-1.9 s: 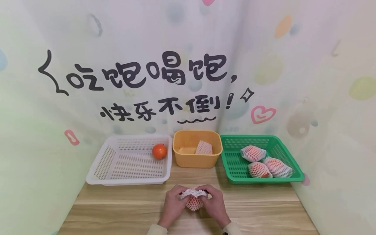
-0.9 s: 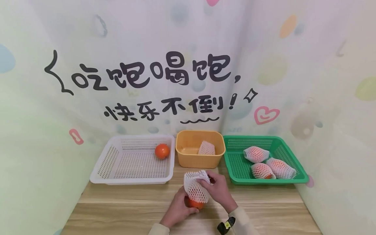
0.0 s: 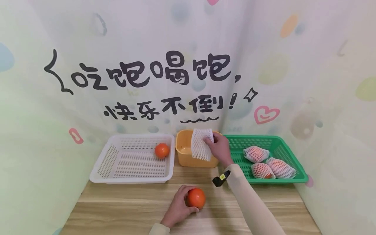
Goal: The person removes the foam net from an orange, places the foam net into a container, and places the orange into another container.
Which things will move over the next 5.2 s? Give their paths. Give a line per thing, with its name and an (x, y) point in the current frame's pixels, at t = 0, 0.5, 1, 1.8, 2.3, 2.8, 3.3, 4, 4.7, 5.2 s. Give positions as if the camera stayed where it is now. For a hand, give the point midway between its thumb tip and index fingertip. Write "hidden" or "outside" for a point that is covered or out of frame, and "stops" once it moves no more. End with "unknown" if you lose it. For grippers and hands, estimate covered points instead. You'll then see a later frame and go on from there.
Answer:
orange: (196, 198) (196, 198) (196, 198) (196, 198) (194, 197) (181, 185) (168, 176) (152, 158) (147, 150) (146, 151)
white foam net: (202, 144) (203, 140) (201, 141) (189, 147) stops
left hand: (197, 198) (197, 198) (197, 198) (197, 198) (195, 196) (182, 183) (167, 174) (149, 155) (145, 148) (145, 150)
right hand: (204, 136) (205, 133) (203, 135) (199, 140) (198, 146) (191, 162) (176, 173) (164, 179) stops

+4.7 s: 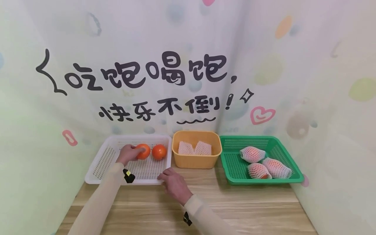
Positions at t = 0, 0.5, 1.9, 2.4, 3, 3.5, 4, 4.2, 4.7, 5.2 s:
left hand: (141, 149) (141, 151) (140, 147) (152, 147) (163, 163) (167, 175) stops
right hand: (160, 181) (161, 181) (160, 181) (160, 181) (176, 174) (204, 159) (228, 147) (237, 148) (251, 166) (252, 170)

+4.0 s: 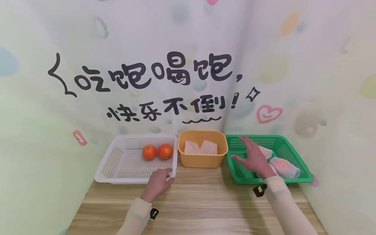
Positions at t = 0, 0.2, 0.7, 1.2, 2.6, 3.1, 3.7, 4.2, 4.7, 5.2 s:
orange: (265, 171) (265, 171) (265, 171) (264, 171) (248, 160) (239, 160) (220, 169) (206, 181) (200, 188) (200, 193)
white foam net: (265, 171) (265, 171) (263, 170) (261, 170) (248, 161) (238, 161) (219, 169) (205, 180) (200, 187) (200, 192)
left hand: (173, 175) (173, 175) (173, 175) (173, 175) (173, 174) (173, 174) (179, 171) (193, 178) (196, 185) (197, 189)
right hand: (234, 146) (243, 147) (258, 166) (259, 170) (245, 159) (238, 157) (220, 167) (207, 180) (202, 189) (200, 188)

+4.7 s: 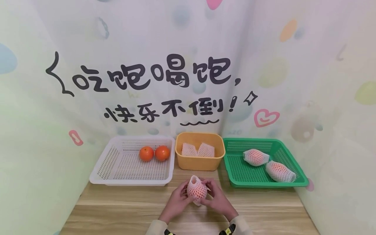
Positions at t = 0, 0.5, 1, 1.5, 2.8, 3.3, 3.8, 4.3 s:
orange: (197, 191) (197, 195) (197, 197) stops
white foam net: (197, 189) (197, 194) (197, 197) (197, 197) (197, 199) (196, 198) (196, 197) (196, 195)

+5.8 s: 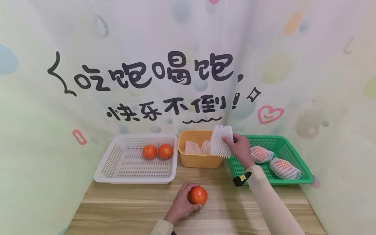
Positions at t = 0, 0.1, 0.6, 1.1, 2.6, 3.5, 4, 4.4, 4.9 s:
orange: (198, 196) (198, 196) (198, 195) (197, 195) (188, 178) (160, 159) (149, 151) (140, 147) (136, 148)
left hand: (201, 195) (200, 195) (200, 195) (200, 195) (189, 176) (161, 156) (148, 148) (141, 143) (135, 144)
right hand: (224, 137) (224, 135) (223, 136) (221, 140) (206, 156) (169, 179) (165, 179) stops

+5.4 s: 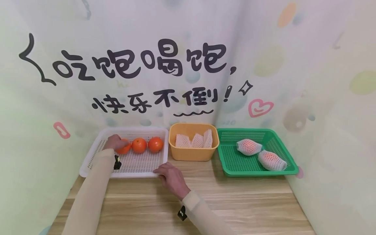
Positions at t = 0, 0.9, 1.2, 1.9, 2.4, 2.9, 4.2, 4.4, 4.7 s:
left hand: (125, 144) (128, 137) (132, 136) (146, 140) (158, 153) (163, 168) stops
right hand: (156, 173) (155, 174) (156, 174) (158, 174) (171, 170) (193, 160) (249, 143) (255, 146) (262, 152)

